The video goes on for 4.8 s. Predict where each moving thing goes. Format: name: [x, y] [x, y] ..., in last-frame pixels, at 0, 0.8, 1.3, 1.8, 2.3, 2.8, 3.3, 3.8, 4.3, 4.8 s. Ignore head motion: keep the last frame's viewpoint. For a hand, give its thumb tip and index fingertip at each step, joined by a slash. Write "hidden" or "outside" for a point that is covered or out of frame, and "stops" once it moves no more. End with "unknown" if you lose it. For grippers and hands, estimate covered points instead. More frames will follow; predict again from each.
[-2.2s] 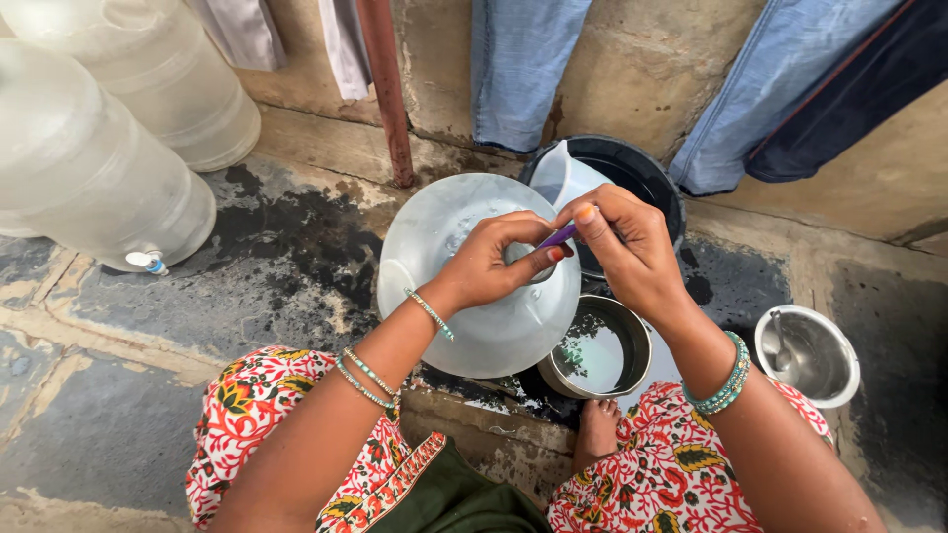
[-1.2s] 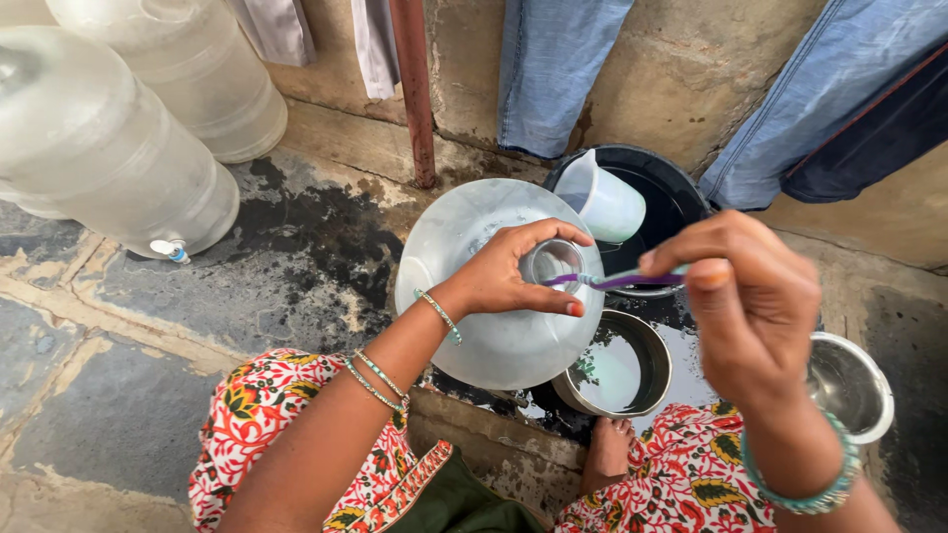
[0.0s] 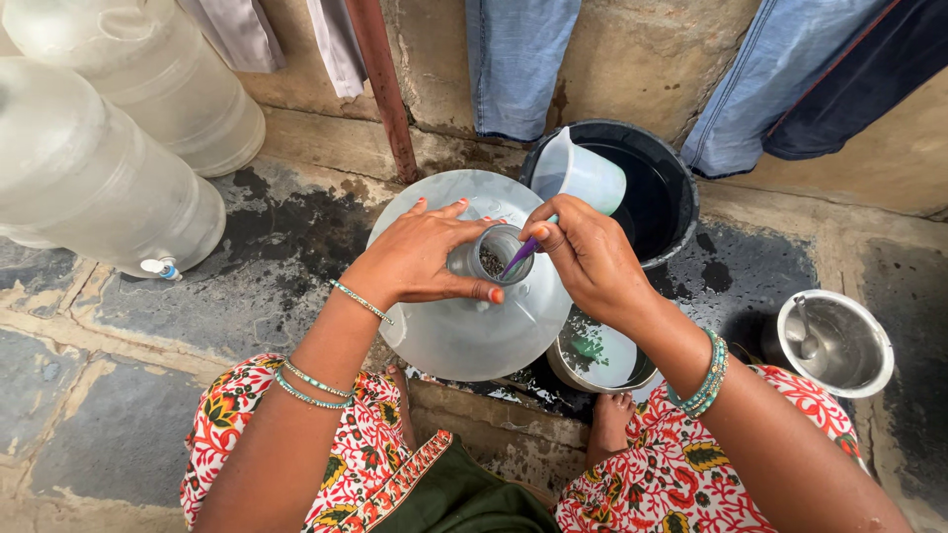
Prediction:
purple and teal toothbrush: [523, 253] [525, 263] [618, 261] [540, 259] [529, 266] [538, 260] [524, 262] [534, 264] [532, 256] [539, 245]
left hand: [498, 310]/[499, 229] [488, 327]/[518, 227] [494, 320]/[525, 228] [492, 315]/[524, 228] [492, 323]/[523, 226] [530, 305]/[520, 220] [529, 290]/[525, 218] [530, 330]/[532, 220] [490, 331]/[510, 230] [501, 318]/[513, 222]
right hand: [533, 226]/[533, 233] [523, 245]/[528, 252] [684, 216]/[649, 234] [553, 224]/[552, 242] [533, 244]/[536, 254] [543, 233]/[541, 247] [532, 243]/[531, 250] [536, 245]/[537, 247] [541, 229]/[537, 239] [552, 206]/[546, 228]

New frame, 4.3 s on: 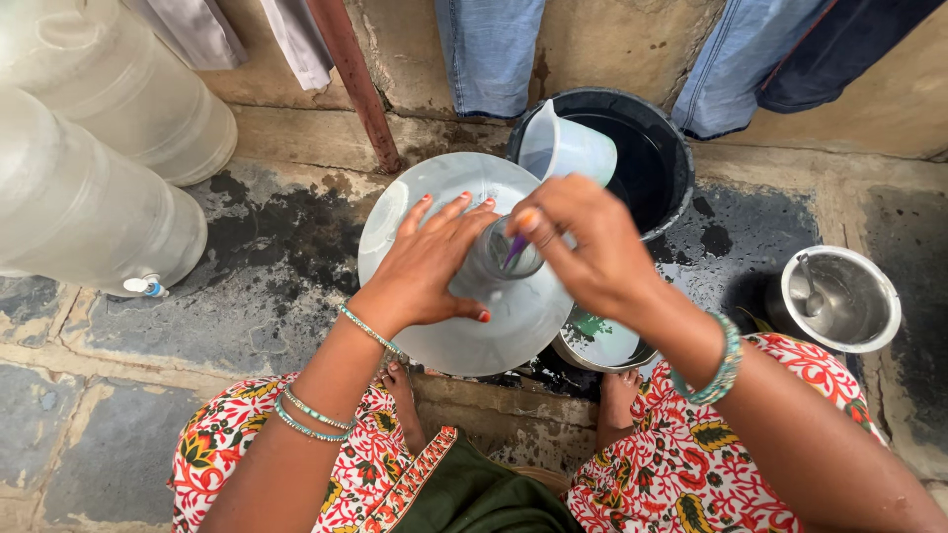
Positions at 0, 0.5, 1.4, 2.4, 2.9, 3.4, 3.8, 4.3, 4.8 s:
purple and teal toothbrush: [517, 246] [524, 233] [532, 228] [553, 227] [512, 244] [546, 242] [564, 238] [508, 245] [508, 248]
left hand: [484, 322]/[496, 215] [495, 309]/[498, 207] [496, 313]/[498, 209] [525, 288]/[485, 206] [498, 265]/[493, 206] [506, 259]/[496, 208] [498, 250]/[493, 205] [505, 259]/[503, 208] [533, 287]/[521, 211]
right hand: [524, 216]/[522, 226] [533, 191]/[530, 213] [546, 181]/[541, 205] [590, 192]/[572, 212] [519, 214]/[517, 226] [582, 206]/[571, 225] [610, 194]/[593, 227] [499, 220]/[506, 235] [503, 213]/[502, 219]

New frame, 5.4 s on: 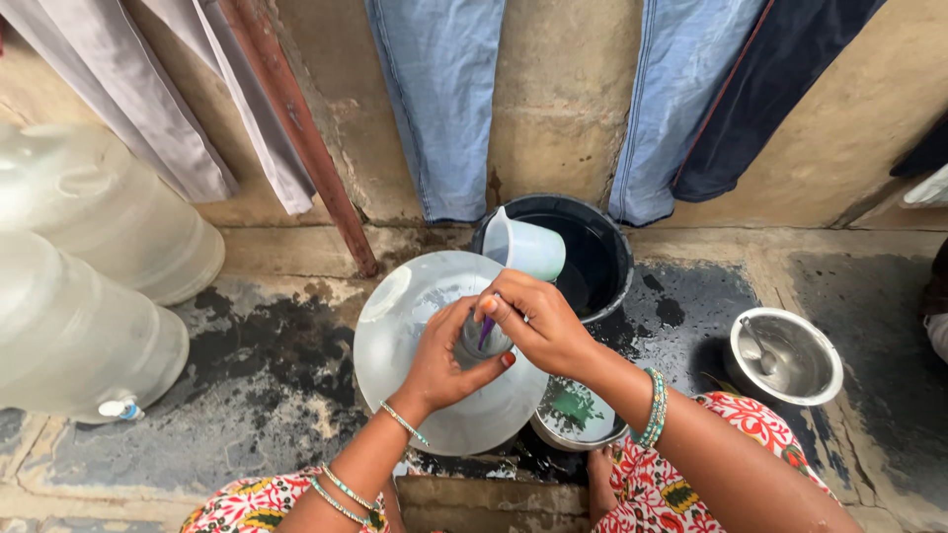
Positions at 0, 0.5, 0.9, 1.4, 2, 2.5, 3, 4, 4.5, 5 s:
large translucent water jug: [450, 352] [448, 355] [440, 351] [435, 365] [441, 362] [444, 357] [445, 351] [446, 357] [448, 362] [456, 365]
purple and teal toothbrush: [486, 327] [485, 332] [491, 332] [482, 342] [483, 342] [492, 333] [537, 326] [482, 351] [484, 356] hidden
left hand: [512, 356]/[498, 302] [505, 360]/[492, 301] [498, 353]/[468, 286] [485, 374]/[471, 302] [504, 389]/[499, 317] [498, 386]/[504, 325] [500, 377]/[506, 321] [491, 387]/[505, 314] [493, 404]/[511, 337] [505, 413]/[518, 362]
right hand: [470, 293]/[472, 308] [468, 304]/[471, 312] [455, 294]/[456, 295] [456, 330]/[459, 314] [478, 320]/[480, 315] [507, 305]/[508, 313] [555, 292]/[555, 306] [478, 329]/[493, 337] [475, 342]/[487, 339] [483, 374]/[487, 355]

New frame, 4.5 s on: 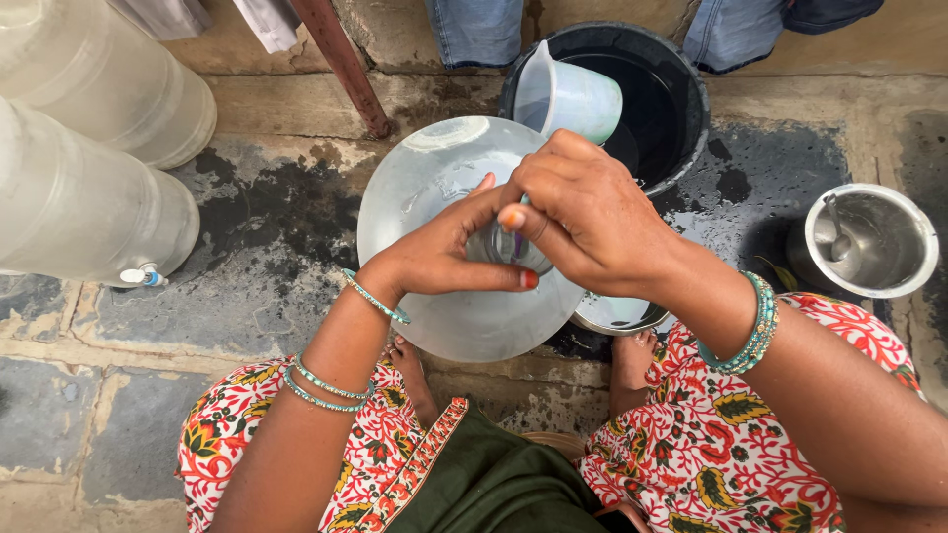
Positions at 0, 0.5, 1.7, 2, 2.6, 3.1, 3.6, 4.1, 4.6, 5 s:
large translucent water jug: [471, 240] [480, 243] [478, 230] [487, 237] [476, 227] [469, 221] [474, 223] stops
purple and teal toothbrush: [517, 237] hidden [538, 182] [547, 217] [527, 210] [522, 200] [521, 203] [533, 199] [527, 211] [524, 203]
left hand: [524, 288]/[548, 209] [538, 299]/[556, 241] [537, 254]/[548, 181] [540, 279]/[565, 197] [524, 251]/[552, 191] [507, 233]/[532, 189] [524, 239]/[553, 177] [529, 254]/[546, 197] [544, 262]/[547, 177] [551, 237]/[535, 140]
right hand: [505, 220]/[521, 216] [514, 259]/[521, 236] [554, 133]/[540, 163] [549, 190]/[549, 188] [526, 193]/[528, 188] [522, 223]/[526, 198] [510, 182]/[518, 180] [530, 164]/[534, 174] [522, 172]/[527, 180] [518, 170]/[527, 171]

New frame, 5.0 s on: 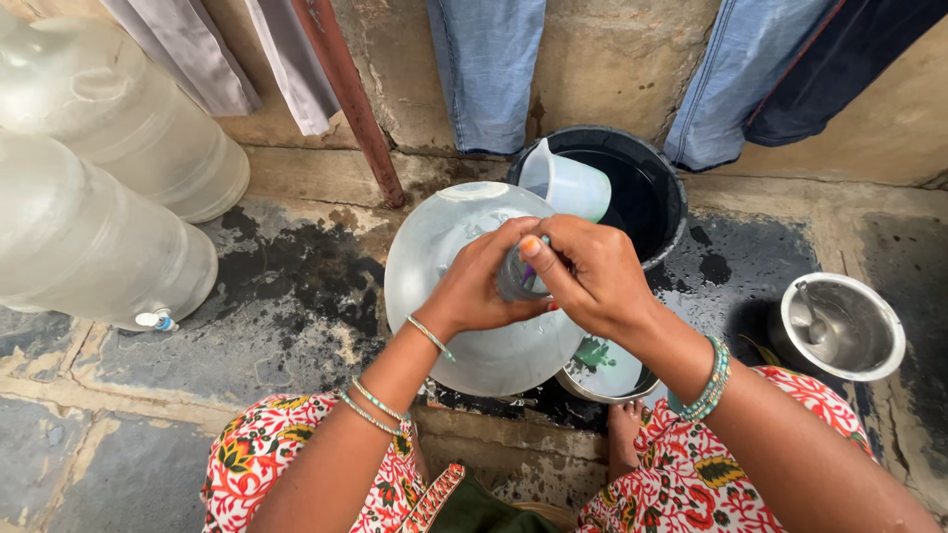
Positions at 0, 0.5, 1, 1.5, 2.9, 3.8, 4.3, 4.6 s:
large translucent water jug: [486, 289] [488, 292] [491, 293] [488, 294] [482, 299] stops
purple and teal toothbrush: [530, 272] [530, 271] [539, 266] [543, 263] [524, 303] [530, 324] [519, 309] [592, 320]
left hand: [551, 305]/[540, 222] [549, 303]/[536, 240] [551, 305]/[538, 250] [546, 309]/[526, 250] [561, 328]/[553, 284] [550, 360]/[539, 293] [543, 337]/[534, 304] [553, 335]/[544, 290]
right hand: [527, 245]/[533, 247] [527, 244]/[531, 254] [548, 230]/[540, 255] [567, 222]/[556, 245] [538, 281]/[537, 289] [527, 324]/[531, 325] [513, 306]/[522, 309] [626, 292]/[606, 311]

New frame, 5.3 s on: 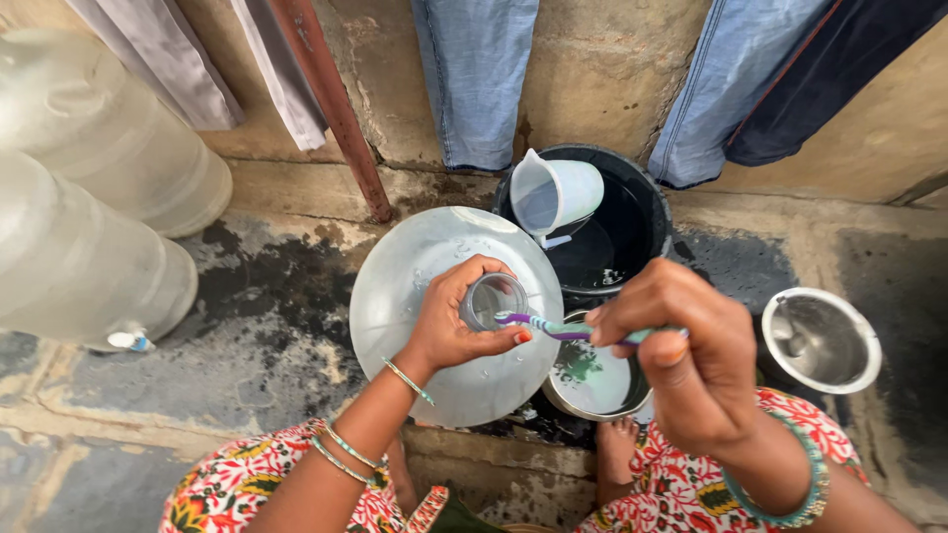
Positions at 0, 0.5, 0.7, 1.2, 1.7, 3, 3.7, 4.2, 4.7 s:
purple and teal toothbrush: [575, 332] [522, 311] [520, 309] [523, 315] [524, 314] [523, 318] [529, 318] [516, 312] [520, 314]
left hand: [528, 336]/[511, 287] [547, 352]/[522, 302] [544, 348]/[513, 305] [544, 351]/[527, 304] [545, 352]/[527, 304] [548, 350]/[531, 301] [533, 348]/[522, 297] [535, 347]/[526, 297] [530, 341]/[517, 292]
right hand: [641, 318]/[600, 327] [526, 284]/[526, 298] [523, 284]/[521, 297] [526, 296]/[526, 307] [525, 300]/[526, 308] [527, 298]/[527, 308] [563, 293]/[551, 305] [530, 296]/[526, 307] [544, 286]/[530, 302]

